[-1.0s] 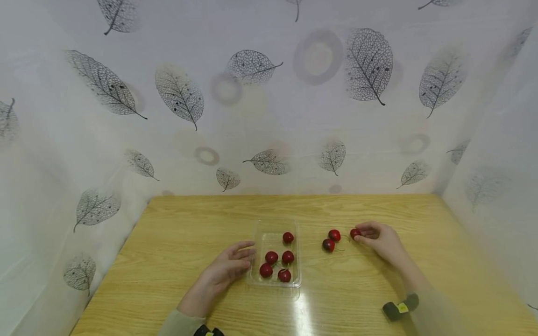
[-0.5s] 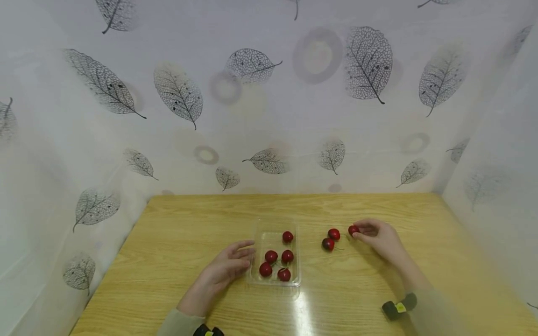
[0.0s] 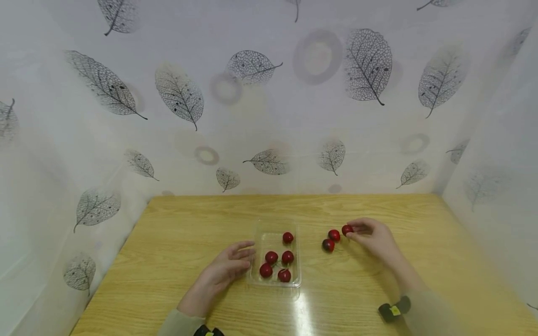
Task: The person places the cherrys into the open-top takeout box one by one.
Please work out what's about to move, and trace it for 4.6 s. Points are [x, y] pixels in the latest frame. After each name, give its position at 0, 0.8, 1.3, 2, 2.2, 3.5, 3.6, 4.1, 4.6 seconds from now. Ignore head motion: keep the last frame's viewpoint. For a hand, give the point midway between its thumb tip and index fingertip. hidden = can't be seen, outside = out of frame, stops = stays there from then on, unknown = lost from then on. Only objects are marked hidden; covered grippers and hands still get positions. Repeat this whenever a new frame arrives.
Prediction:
dark red cherry: [347, 231] [329, 226] [318, 229] [302, 233] [298, 234] [280, 248] stops
right hand: [347, 231] [329, 226] [318, 229] [302, 233] [298, 234] [279, 250] stops

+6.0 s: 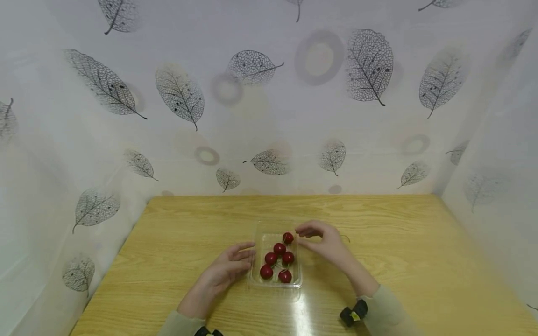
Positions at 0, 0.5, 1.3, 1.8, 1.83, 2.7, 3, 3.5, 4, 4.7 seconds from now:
right hand: [297, 237] [312, 235] [328, 231] [333, 229] [333, 229] [337, 231] [337, 234] stops

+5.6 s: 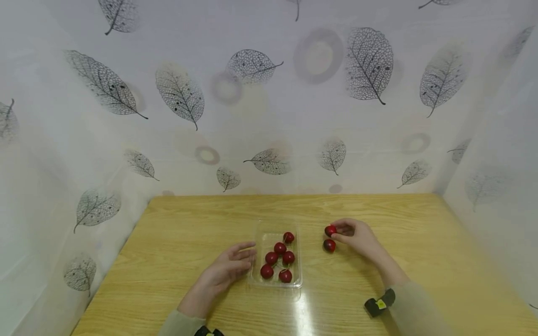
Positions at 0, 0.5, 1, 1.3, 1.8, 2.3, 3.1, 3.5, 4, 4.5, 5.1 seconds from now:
red cherry with dark patch: [330, 231] [323, 231] [314, 231] [307, 232] [299, 234] [289, 239] [276, 245] [272, 246] [271, 248] [265, 248] [265, 248]
right hand: [332, 232] [325, 232] [315, 231] [308, 232] [300, 235] [289, 241] [276, 246] [272, 247] [271, 248] [273, 245] [273, 244]

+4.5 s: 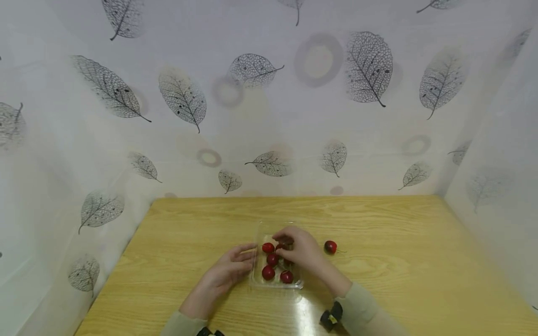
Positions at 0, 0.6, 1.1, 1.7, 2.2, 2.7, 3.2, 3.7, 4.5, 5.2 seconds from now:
right hand: [274, 246] [274, 245] [277, 241] [289, 236] [301, 236] [314, 236] [325, 240] [332, 240] [336, 245] [333, 248]

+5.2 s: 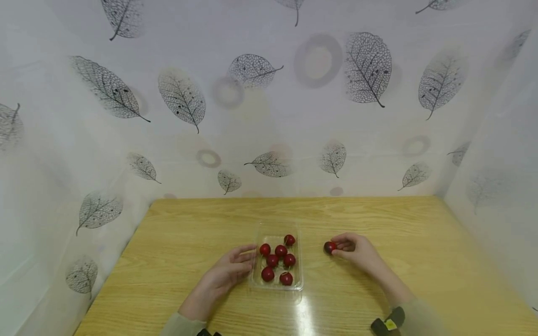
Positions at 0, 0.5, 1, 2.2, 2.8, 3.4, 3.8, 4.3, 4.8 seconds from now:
red cherry with dark patch: [330, 247] [330, 247] [331, 245] [308, 234] [290, 232] [278, 234] [276, 238] stops
right hand: [332, 249] [332, 249] [333, 248] [309, 234] [292, 233] [279, 235] [276, 239] stops

